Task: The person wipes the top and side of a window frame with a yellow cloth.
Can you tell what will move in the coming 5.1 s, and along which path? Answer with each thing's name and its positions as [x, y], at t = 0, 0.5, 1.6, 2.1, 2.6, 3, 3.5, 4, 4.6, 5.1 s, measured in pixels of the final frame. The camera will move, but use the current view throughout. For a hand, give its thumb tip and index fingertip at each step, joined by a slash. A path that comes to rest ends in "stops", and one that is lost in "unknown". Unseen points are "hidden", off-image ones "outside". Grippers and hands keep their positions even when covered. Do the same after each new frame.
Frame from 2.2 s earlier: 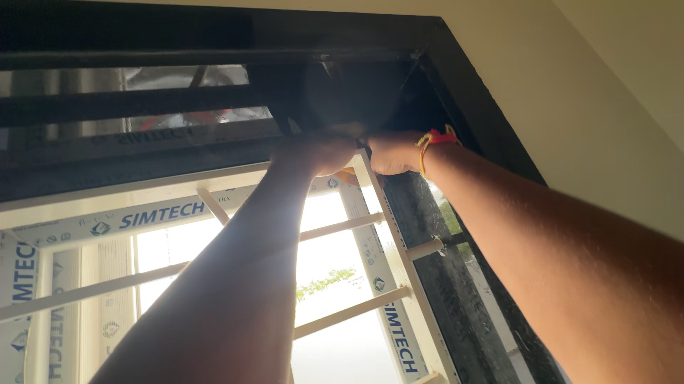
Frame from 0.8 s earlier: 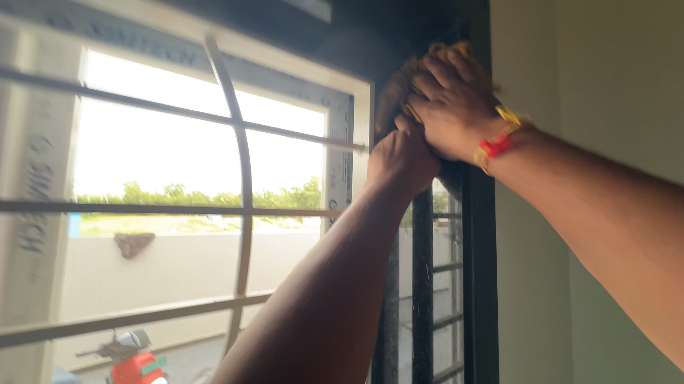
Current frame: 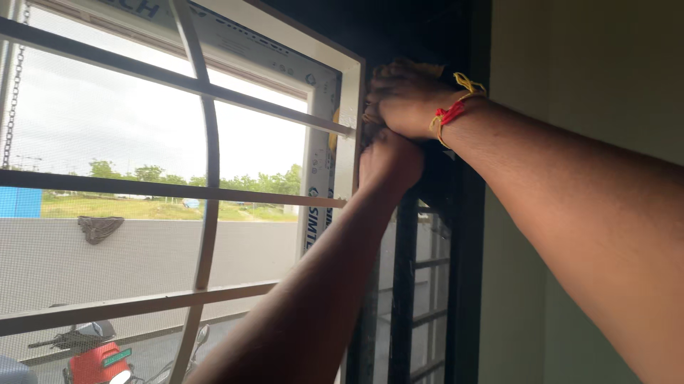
yellow cloth: [387, 98] [387, 124] [383, 123] [381, 112] [383, 126] [388, 143] [383, 133] [382, 147] [370, 179] [371, 176]
left hand: [411, 146]/[398, 145] [401, 239]/[372, 200] [389, 219]/[363, 184] [388, 194]/[372, 184] [377, 189]/[378, 174] [404, 195]/[402, 175] [382, 201]/[363, 190] [401, 213]/[375, 190] [402, 256]/[391, 234] [402, 243]/[378, 226]
right hand: [385, 119]/[380, 116] [386, 138]/[390, 136] [369, 150]/[376, 141] [366, 136]/[358, 108] [371, 162]/[376, 155] [373, 190]/[378, 176] [370, 193]/[359, 161] [371, 206]/[361, 166] [370, 247]/[381, 242] [359, 221]/[355, 206]

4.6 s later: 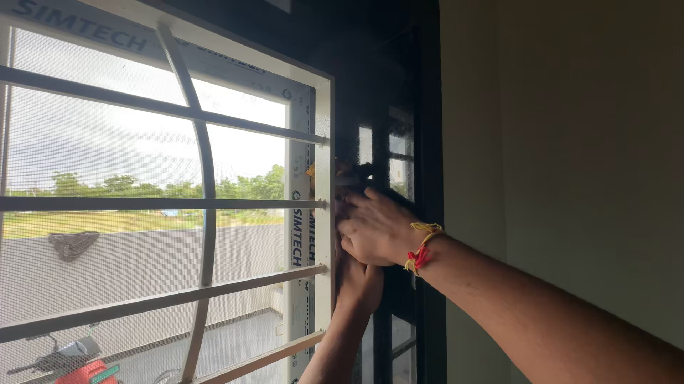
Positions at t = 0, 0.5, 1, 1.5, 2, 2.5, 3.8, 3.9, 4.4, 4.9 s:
yellow cloth: [344, 179] [346, 176] [354, 193] [358, 153] [350, 236] [351, 196] [410, 48] [380, 23] [294, 72] [289, 73]
left hand: [376, 244]/[367, 227] [377, 234]/[356, 220] [395, 260]/[354, 227] [394, 212]/[354, 181] [391, 308]/[357, 270] [397, 249]/[352, 225] [355, 102]/[394, 62] [305, 64]/[359, 27] [282, 86]/[291, 87] [275, 64]/[278, 45]
right hand: [348, 239]/[358, 234] [337, 217]/[333, 204] [362, 238]/[361, 209] [362, 192]/[351, 157] [354, 289]/[342, 245] [352, 236]/[351, 221] [398, 76]/[411, 47] [354, 61]/[376, 26] [277, 89]/[288, 75] [294, 87]/[300, 65]

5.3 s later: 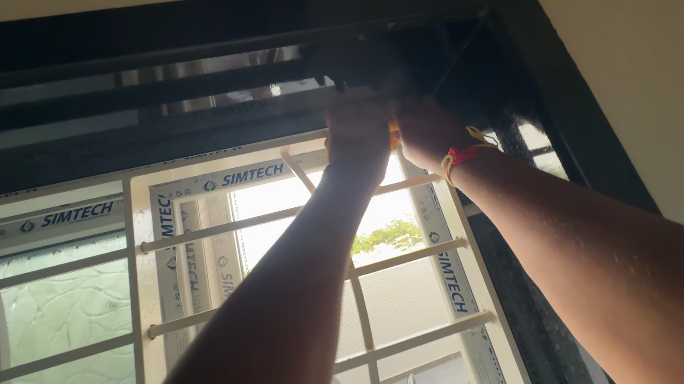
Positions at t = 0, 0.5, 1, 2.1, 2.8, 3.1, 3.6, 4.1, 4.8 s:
yellow cloth: [392, 134] [381, 131] [220, 165] [335, 146] [412, 127] [406, 133] [292, 155] [214, 168] [326, 144]
left hand: [380, 126]/[379, 107] [367, 131]/[367, 118] [206, 170]/[207, 168] [319, 155]/[314, 129] [405, 132]/[398, 114] [393, 131]/[391, 112] [270, 164]/[273, 142] [196, 177]/[194, 155] [317, 151]/[314, 121]
right hand: [408, 133]/[400, 122] [386, 140]/[392, 125] [213, 167]/[217, 153] [331, 149]/[330, 137] [416, 131]/[420, 112] [406, 132]/[411, 115] [288, 160]/[291, 145] [213, 171]/[211, 160] [325, 142]/[318, 140]

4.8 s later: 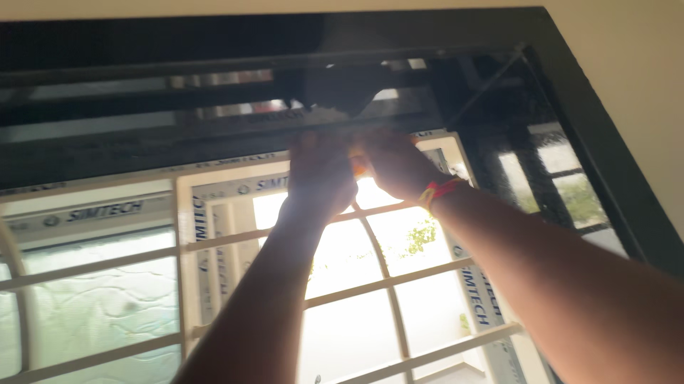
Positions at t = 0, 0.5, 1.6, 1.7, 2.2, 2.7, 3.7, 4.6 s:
yellow cloth: [358, 160] [430, 151] [237, 173] [241, 172] [252, 187] [242, 174] [246, 178] [259, 178]
left hand: [348, 166]/[346, 138] [429, 150]/[424, 130] [225, 185]/[213, 152] [228, 185]/[215, 154] [226, 182]/[221, 166] [216, 185]/[213, 163] [226, 178]/[225, 160] [245, 176]/[235, 150]
right hand: [358, 158]/[350, 156] [448, 145]/[439, 118] [233, 185]/[239, 162] [236, 183]/[239, 160] [243, 194]/[257, 170] [257, 177]/[244, 158] [236, 178]/[247, 166] [254, 170]/[264, 164]

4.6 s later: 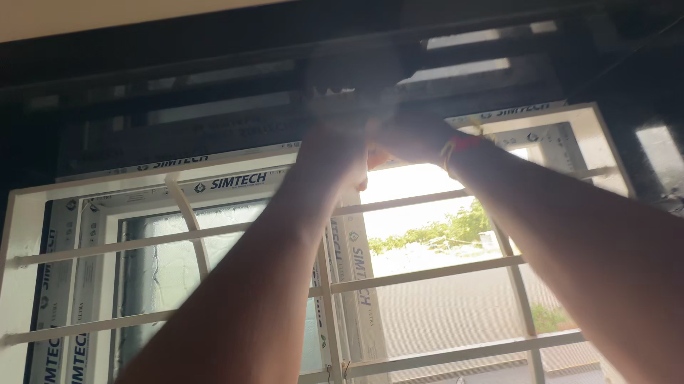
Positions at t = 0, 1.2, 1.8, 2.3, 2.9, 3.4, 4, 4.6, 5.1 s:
yellow cloth: [374, 151] [380, 142] [385, 150] [387, 145] [389, 143] [380, 153] [382, 149] [377, 142] [375, 139]
left hand: [365, 149]/[355, 125] [381, 149]/[369, 127] [376, 112]/[368, 109] [378, 128]/[375, 110] [372, 153]/[370, 131] [368, 147]/[361, 131] [366, 161]/[371, 122] [352, 173]/[353, 129] [373, 153]/[357, 131]
right hand: [369, 143]/[375, 138] [380, 141]/[383, 127] [401, 106]/[401, 102] [384, 123]/[399, 120] [391, 148]/[395, 123] [384, 150]/[391, 138] [386, 144]/[385, 141] [376, 170]/[376, 125] [368, 151]/[371, 138]

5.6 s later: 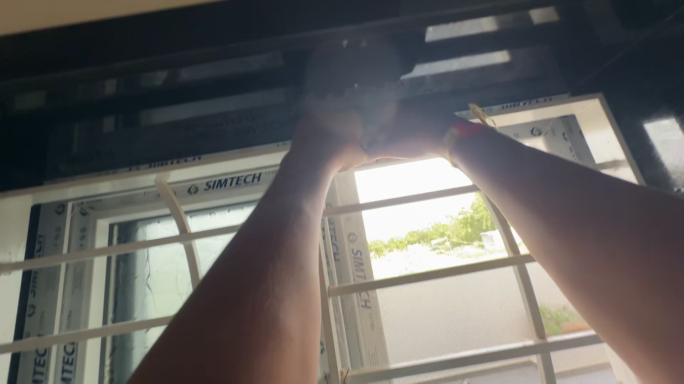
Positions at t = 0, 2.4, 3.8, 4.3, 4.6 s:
yellow cloth: [369, 155] [373, 143] hidden [379, 169] [381, 143]
left hand: [371, 161]/[353, 137] [371, 153]/[357, 123] unknown
right hand: [374, 153]/[373, 147] [375, 145]/[383, 131] unknown

